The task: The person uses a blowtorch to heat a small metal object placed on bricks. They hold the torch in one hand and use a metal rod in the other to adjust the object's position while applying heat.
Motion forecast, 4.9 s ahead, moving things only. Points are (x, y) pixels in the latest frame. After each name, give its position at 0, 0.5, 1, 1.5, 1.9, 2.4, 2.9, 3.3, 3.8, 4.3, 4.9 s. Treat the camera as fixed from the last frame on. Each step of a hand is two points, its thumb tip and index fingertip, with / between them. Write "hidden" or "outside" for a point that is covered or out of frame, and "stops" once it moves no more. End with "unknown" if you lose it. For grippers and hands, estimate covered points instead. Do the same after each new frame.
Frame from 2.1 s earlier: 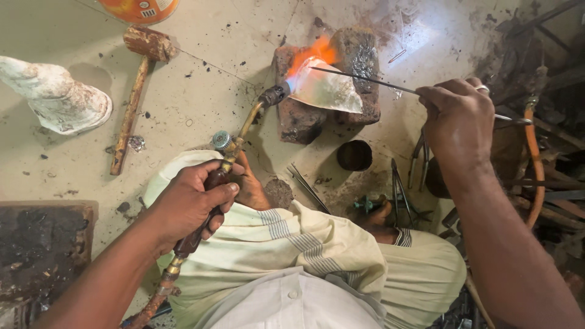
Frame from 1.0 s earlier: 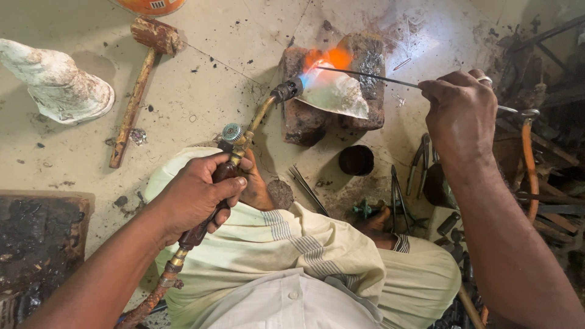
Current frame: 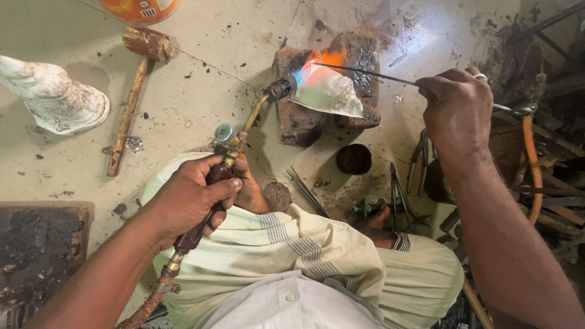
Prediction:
brass blowtorch with brown handle: (225, 167) (225, 167) (226, 167) (226, 167) (227, 166) (239, 164) (207, 162) (206, 194) (203, 193) stops
thin metal rod with looped end: (419, 85) (419, 84) (417, 85) (417, 85) (424, 86) (423, 87) (431, 87) (417, 108) (389, 104) (386, 103) (380, 108)
left hand: (242, 181)/(247, 171) (243, 181)/(248, 171) (243, 181)/(248, 171) (243, 181)/(247, 172) (244, 181)/(249, 171) (256, 181)/(258, 170) (229, 175)/(232, 164) (224, 209)/(228, 197) (218, 207)/(224, 195) stops
right hand: (426, 84)/(420, 87) (427, 85)/(419, 87) (425, 84)/(419, 87) (425, 85)/(418, 88) (432, 86)/(427, 88) (429, 83)/(425, 87) (439, 86)/(434, 89) (427, 111)/(421, 109) (401, 107)/(391, 105) (398, 104)/(386, 106) (388, 110)/(379, 110)

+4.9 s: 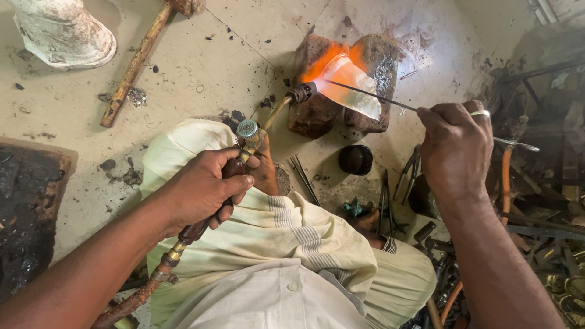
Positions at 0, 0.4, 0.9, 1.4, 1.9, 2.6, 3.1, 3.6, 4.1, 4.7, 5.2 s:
brass blowtorch with brown handle: (239, 162) (239, 162) (240, 159) (240, 157) (239, 157) (243, 154) (261, 146) (260, 144) (256, 143) (251, 143) (245, 144)
thin metal rod with looped end: (425, 112) (435, 102) (435, 100) (434, 101) (434, 97) (447, 91) (452, 88) (456, 87) (455, 87) (454, 91) (454, 94)
left hand: (255, 179)/(258, 170) (255, 179)/(258, 169) (256, 176)/(258, 167) (256, 174)/(259, 166) (256, 174)/(257, 166) (260, 171)/(264, 164) (277, 162)/(279, 153) (278, 160)/(278, 152) (273, 161)/(274, 151) (270, 160)/(271, 152) (264, 159)/(266, 148)
right hand: (432, 116)/(423, 115) (447, 101)/(433, 104) (446, 102)/(432, 103) (447, 100)/(432, 103) (447, 96)/(432, 100) (459, 89)/(446, 94) (467, 84)/(451, 87) (470, 83)/(454, 87) (470, 85)/(454, 89) (466, 87)/(452, 91) (463, 93)/(452, 97)

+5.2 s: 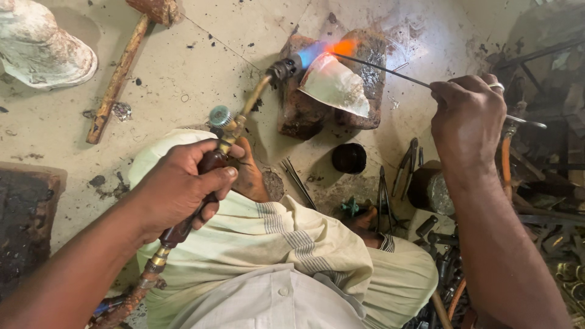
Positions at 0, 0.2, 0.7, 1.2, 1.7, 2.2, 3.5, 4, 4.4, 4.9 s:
brass blowtorch with brown handle: (218, 156) (207, 151) (217, 191) (212, 190) (208, 188) (209, 188) (158, 146) (144, 140) (118, 125) (263, 201)
thin metal rod with looped end: (436, 89) (440, 89) (425, 104) (412, 107) (416, 100) (410, 103) (429, 122) (340, 203) (335, 203) (346, 215)
left hand: (237, 171)/(242, 159) (230, 166)/(234, 154) (236, 206)/(239, 193) (231, 205)/(235, 191) (228, 203)/(232, 190) (228, 202)/(232, 188) (182, 167)/(195, 140) (162, 158)/(179, 134) (139, 140)/(157, 119) (282, 217)/(281, 194)
right hand: (446, 87)/(435, 91) (448, 93)/(440, 92) (435, 109)/(424, 110) (421, 112)/(407, 110) (426, 101)/(410, 104) (416, 103)/(403, 106) (459, 150)/(455, 147) (344, 222)/(347, 214) (337, 222)/(342, 214) (366, 223)/(390, 194)

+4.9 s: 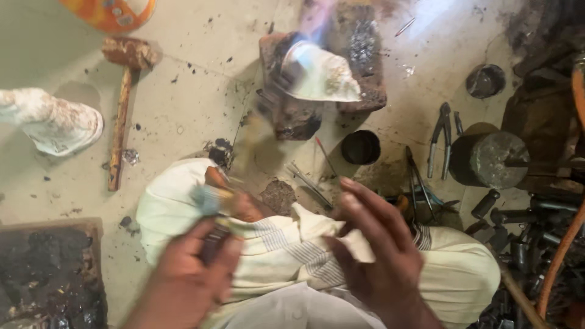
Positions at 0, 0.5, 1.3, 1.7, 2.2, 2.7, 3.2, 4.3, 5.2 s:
brass blowtorch with brown handle: (219, 230) (298, 233) (167, 180) (163, 184) (168, 184) (175, 179) (179, 176) (156, 159) (152, 170)
small silvery-white conical metal piece: (320, 75) (320, 75) (320, 75) (320, 75) (320, 75) (320, 75) (320, 75) (325, 66) (310, 42)
long dark metal tongs: (416, 181) (416, 181) (416, 164) (433, 174) (384, 167) (369, 159) (352, 144) (360, 124) (386, 82)
left hand: (241, 244)/(244, 218) (283, 270)/(286, 246) (187, 190)/(191, 178) (183, 192)/(188, 181) (188, 190)/(193, 178) (195, 184)/(201, 174) (199, 179)/(205, 170) (190, 174)/(195, 159) (186, 182)/(194, 164)
right hand: (325, 241)/(343, 203) (300, 252)/(293, 228) (427, 176)/(432, 170) (443, 160)/(446, 162) (397, 181)/(382, 174) (387, 172)/(374, 171) (373, 158)/(362, 152) (367, 134)/(370, 127) (412, 104)/(413, 74)

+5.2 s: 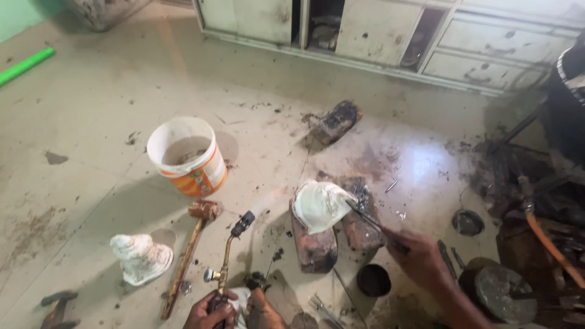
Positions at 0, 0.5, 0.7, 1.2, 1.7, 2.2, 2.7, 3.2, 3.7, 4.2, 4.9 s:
brass blowtorch with brown handle: (221, 288) (222, 289) (223, 288) (224, 288) (224, 286) (223, 290) (222, 289) (213, 301) (211, 297) (212, 297) (209, 301)
small silvery-white conical metal piece: (322, 205) (322, 210) (326, 212) (335, 216) (336, 219) (336, 219) (336, 219) (336, 219) (336, 219) (336, 222) (362, 204)
long dark metal tongs: (378, 227) (372, 226) (378, 226) (388, 227) (386, 229) (391, 221) (400, 222) (323, 252) (301, 242) (302, 241) (392, 252)
left hand: (241, 297)/(246, 285) (237, 297)/(244, 289) (239, 294)/(244, 287) (240, 295)/(246, 287) (241, 292)/(248, 283) (237, 299)/(243, 290) (239, 294)/(246, 284) (226, 303)/(235, 293) (224, 296)/(234, 286) (224, 297)/(234, 288) (221, 304)/(230, 293)
right hand: (386, 242)/(381, 224) (379, 236)/(375, 219) (386, 235)/(379, 216) (396, 236)/(384, 213) (392, 239)/(384, 214) (409, 229)/(390, 204) (400, 241)/(397, 237) (320, 270)/(311, 273) (295, 245)/(288, 242) (292, 239)/(290, 235) (400, 267)/(401, 262)

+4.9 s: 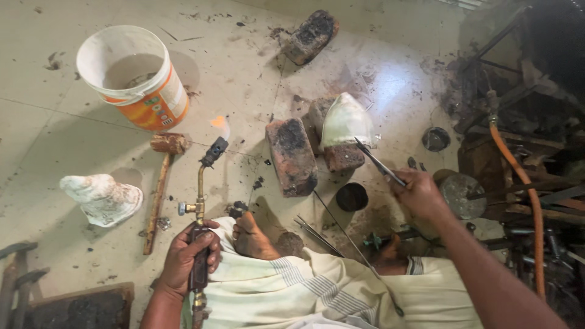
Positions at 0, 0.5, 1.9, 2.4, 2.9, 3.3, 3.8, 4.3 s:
brass blowtorch with brown handle: (199, 228) (206, 222) (293, 252) (293, 256) (292, 256) (293, 257) (291, 258) (305, 202)
small silvery-white conical metal piece: (346, 122) (338, 140) (330, 149) stops
long dark metal tongs: (380, 165) (375, 175) (393, 221) stops
left hand: (213, 229)/(221, 219) (218, 224)/(224, 215) (302, 264)/(303, 266) (302, 255)/(302, 254) (305, 251)/(299, 252) (307, 254)/(302, 255) (304, 253)/(301, 254) (308, 249)/(301, 239)
right hand: (386, 178)/(386, 174) (373, 179)/(368, 163) (351, 218)/(360, 195) (295, 223)/(298, 216) (295, 222)/(301, 217) (293, 224)/(298, 221) (285, 229)/(293, 216) (278, 238)/(286, 201)

